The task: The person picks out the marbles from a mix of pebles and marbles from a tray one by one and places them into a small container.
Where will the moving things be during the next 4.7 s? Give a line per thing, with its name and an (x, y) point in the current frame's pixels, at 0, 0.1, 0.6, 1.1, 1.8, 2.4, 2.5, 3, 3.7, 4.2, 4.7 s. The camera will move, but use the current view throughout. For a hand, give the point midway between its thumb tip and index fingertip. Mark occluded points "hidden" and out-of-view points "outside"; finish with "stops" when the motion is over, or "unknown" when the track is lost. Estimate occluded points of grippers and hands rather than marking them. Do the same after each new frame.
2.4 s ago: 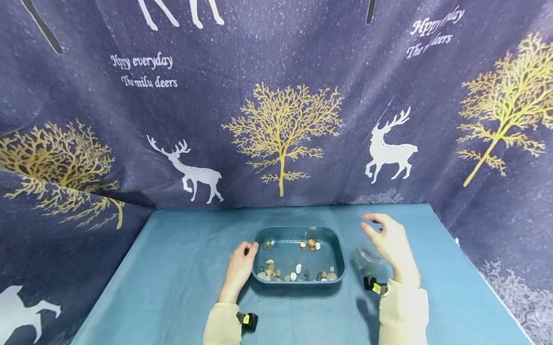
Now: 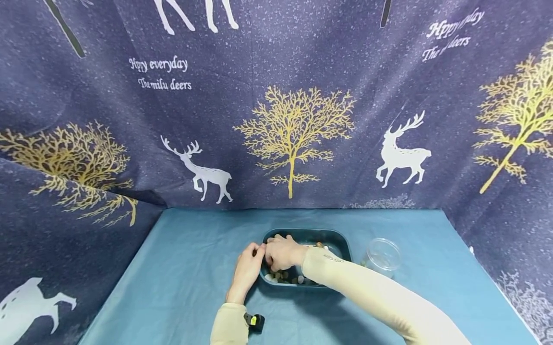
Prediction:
clear glass marble: hidden hidden (280, 246) (296, 237) (328, 232) (369, 236) (372, 239) (379, 250) hidden hidden hidden
right hand: (271, 272) (272, 271) (278, 252) (294, 240) (328, 235) (371, 239) (371, 241) (379, 251) (378, 251) (370, 233) (318, 238)

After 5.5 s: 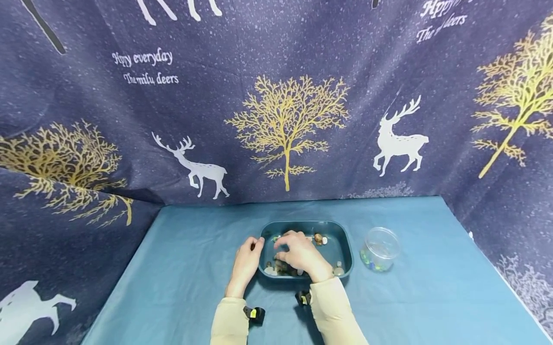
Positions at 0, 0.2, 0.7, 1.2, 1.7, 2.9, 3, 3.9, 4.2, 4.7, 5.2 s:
clear greenish glass marble: hidden hidden hidden hidden (277, 250) (345, 228) (354, 229) (375, 241) (375, 242) hidden hidden
right hand: (274, 253) (270, 258) (267, 265) (265, 264) (275, 256) (346, 231) (355, 232) (375, 245) (376, 244) (377, 235) (329, 231)

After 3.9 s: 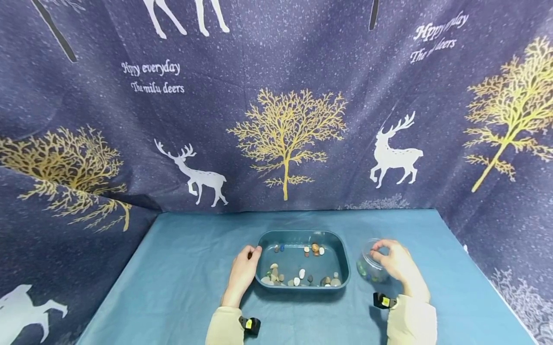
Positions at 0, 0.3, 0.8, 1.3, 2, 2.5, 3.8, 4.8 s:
green glass marble: (269, 273) (269, 273) (269, 273) (269, 273) (269, 273) hidden (269, 261) (338, 231)
right hand: (372, 254) (373, 254) (374, 244) (326, 240) (266, 262) (267, 271) (267, 265) (339, 235)

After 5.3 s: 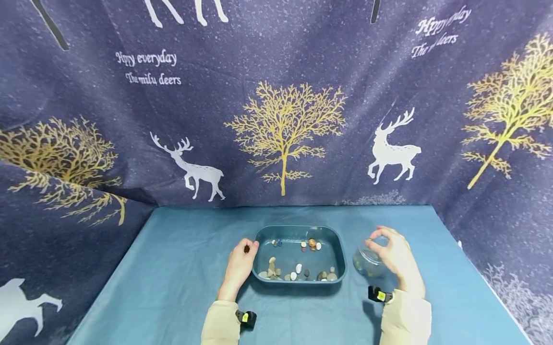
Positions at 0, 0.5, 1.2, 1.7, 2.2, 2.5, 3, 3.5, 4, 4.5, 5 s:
blue glass marble: (279, 243) (279, 243) (279, 243) (279, 243) (279, 243) (279, 243) (279, 243) (278, 243) (276, 243) (289, 239) (306, 238)
right hand: (368, 242) (368, 247) (370, 237) (336, 228) (304, 233) (291, 231) (277, 233) (278, 246) (282, 253) (287, 245) (305, 242)

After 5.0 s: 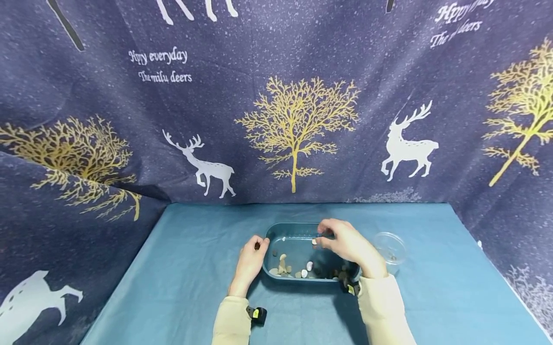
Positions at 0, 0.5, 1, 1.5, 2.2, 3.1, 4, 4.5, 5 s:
blue glass marble: (317, 236) (338, 233) (360, 231) (378, 233) (382, 246) hidden hidden hidden hidden
right hand: (316, 240) (336, 238) (360, 234) (379, 237) (381, 248) (380, 228) (275, 251) (272, 265) (274, 265)

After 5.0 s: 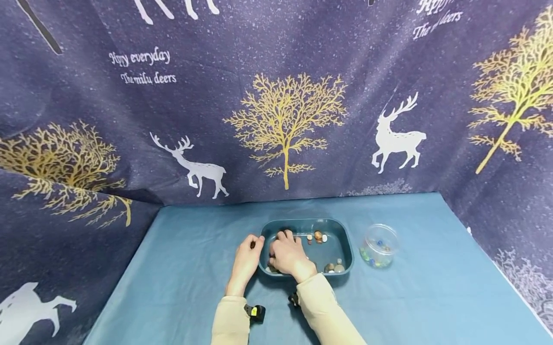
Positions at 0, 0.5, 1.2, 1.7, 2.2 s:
pale translucent glass marble: hidden (280, 245) (336, 223) (364, 224) (376, 231)
right hand: (270, 262) (280, 248) (337, 227) (366, 227) (375, 236)

